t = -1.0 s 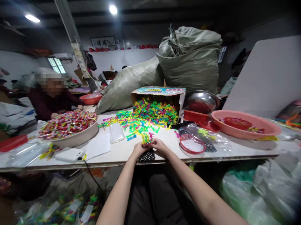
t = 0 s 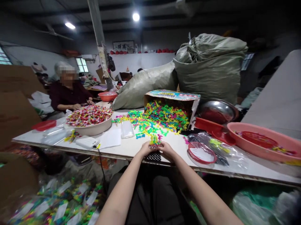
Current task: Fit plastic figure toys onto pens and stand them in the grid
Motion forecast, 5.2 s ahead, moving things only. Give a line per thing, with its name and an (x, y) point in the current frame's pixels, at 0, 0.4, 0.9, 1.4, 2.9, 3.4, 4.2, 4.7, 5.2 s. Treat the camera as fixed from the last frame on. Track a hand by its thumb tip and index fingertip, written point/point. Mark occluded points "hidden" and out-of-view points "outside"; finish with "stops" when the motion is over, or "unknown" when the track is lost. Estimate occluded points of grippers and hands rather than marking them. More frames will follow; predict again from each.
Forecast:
black plastic grid stand: (153, 156) (153, 156) (156, 149) (154, 147) stops
yellow plastic figure toy: hidden hidden hidden hidden (127, 118) (150, 171) (138, 182) (139, 174) (136, 174)
beaded pen with red end: hidden hidden hidden hidden (125, 135) (142, 169) (149, 180) (154, 188) (146, 184)
right hand: (156, 149)/(156, 146) (156, 148)/(157, 147) (157, 143)/(158, 143) (159, 141)/(157, 138) (162, 137)/(160, 135) (143, 170)/(142, 170) (161, 167)/(160, 173) (153, 176)/(152, 177) (146, 185)/(143, 185)

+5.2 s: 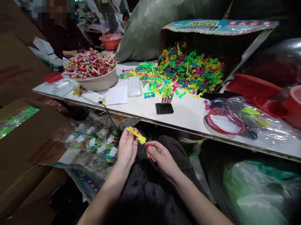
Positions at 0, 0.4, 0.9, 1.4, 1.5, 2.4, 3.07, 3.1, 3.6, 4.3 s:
yellow plastic figure toy: (137, 136) (139, 135) (140, 137) (141, 138) (141, 136) (146, 135) (146, 133) (146, 133) (142, 135) (142, 135)
beaded pen with red end: (148, 146) (150, 144) (151, 144) (152, 143) (152, 142) (154, 141) (159, 144) (159, 144) (157, 145) (154, 145)
left hand: (132, 131)/(133, 130) (133, 132)/(134, 131) (134, 134)/(134, 134) (144, 138)/(139, 136) (144, 137)/(139, 136) (138, 130)/(141, 128) (150, 138)/(149, 137) (150, 138)/(149, 138) (150, 138)/(148, 139) (150, 138)/(148, 141)
right hand: (148, 147)/(145, 145) (150, 144)/(147, 143) (151, 144)/(148, 143) (152, 143)/(149, 143) (152, 142)/(149, 142) (155, 141)/(152, 142) (154, 144)/(156, 142) (154, 145)/(156, 143) (152, 146)/(154, 144) (151, 145)/(152, 144)

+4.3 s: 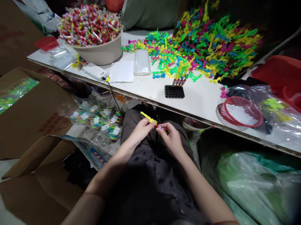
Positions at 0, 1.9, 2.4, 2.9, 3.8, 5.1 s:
yellow plastic figure toy: (149, 118) (169, 74) (172, 72) (173, 71) (174, 72) (173, 74)
beaded pen with red end: (161, 129) (170, 83) (171, 82) (173, 82) (173, 83) (174, 85)
left hand: (158, 122)/(155, 124) (171, 80)/(172, 82) (172, 81)/(173, 84) (174, 80)/(175, 82) (174, 82)/(175, 83) (174, 83)/(175, 83)
right hand: (158, 129)/(158, 128) (193, 82)/(190, 87) (193, 83)/(190, 88) (193, 84)/(190, 89) (189, 89)/(187, 92) (189, 90)/(187, 92)

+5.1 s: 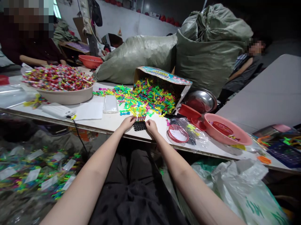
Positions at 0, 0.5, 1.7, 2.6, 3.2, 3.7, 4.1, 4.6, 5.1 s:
black plastic grid stand: (140, 126) (140, 126) (139, 126) (136, 126) (136, 127) (136, 127) (135, 127) (133, 122) (133, 122)
left hand: (136, 118)/(137, 118) (136, 119)/(137, 119) (136, 121)/(136, 121) (135, 120)/(135, 122) (134, 121)/(134, 121) (134, 122)/(134, 121) (134, 122)/(134, 121) (123, 115)/(125, 108) (127, 114)/(127, 115)
right hand: (147, 122)/(146, 124) (146, 122)/(146, 124) (146, 124)/(145, 124) (138, 120)/(137, 121) (137, 121)/(137, 122) (137, 121)/(137, 122) (138, 121)/(137, 122) (150, 117)/(149, 114) (151, 116)/(151, 120)

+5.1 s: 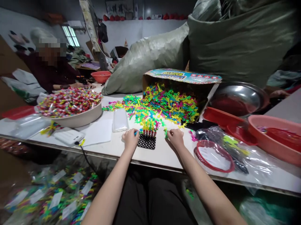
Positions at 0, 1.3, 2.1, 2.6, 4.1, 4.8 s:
blue plastic figure toy: (136, 133) (73, 90) (59, 85) (115, 178) (130, 219) (132, 221)
beaded pen with red end and yellow tip: hidden hidden (72, 93) (127, 192) (155, 211) (154, 211)
left hand: (138, 132)/(138, 133) (82, 98)/(85, 95) (80, 93)/(78, 93) (128, 195)/(124, 197) outside/(134, 220) outside
right hand: (168, 132)/(169, 136) (168, 130)/(168, 135) (169, 129)/(169, 134) (122, 208)/(126, 188) (156, 205)/(150, 207) (149, 210)/(148, 207)

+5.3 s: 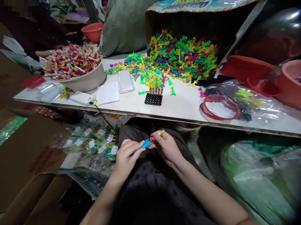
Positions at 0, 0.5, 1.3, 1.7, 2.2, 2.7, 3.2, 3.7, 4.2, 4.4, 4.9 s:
blue plastic figure toy: (144, 145) (144, 146) (146, 148) (147, 149) (148, 150) (145, 151) (149, 102) (140, 82) (141, 83) (145, 82) (146, 83)
beaded pen with red end and yellow tip: (158, 136) (157, 135) (154, 138) (156, 139) (156, 140) (158, 138) (154, 117) (146, 89) stops
left hand: (143, 149)/(146, 145) (146, 148)/(148, 146) (145, 147)/(148, 154) (147, 148)/(149, 156) (148, 148)/(150, 157) (139, 137)/(151, 153) (155, 116)/(155, 116) (146, 87)/(144, 90) (147, 89)/(145, 91) stops
right hand: (153, 134)/(153, 136) (155, 135)/(155, 131) (152, 139)/(152, 136) (153, 142)/(154, 139) (152, 143)/(154, 141) (158, 137)/(158, 136) (155, 116)/(152, 118) (164, 93)/(163, 94) (163, 94)/(162, 96) (163, 94)/(162, 96) (161, 96)/(160, 97)

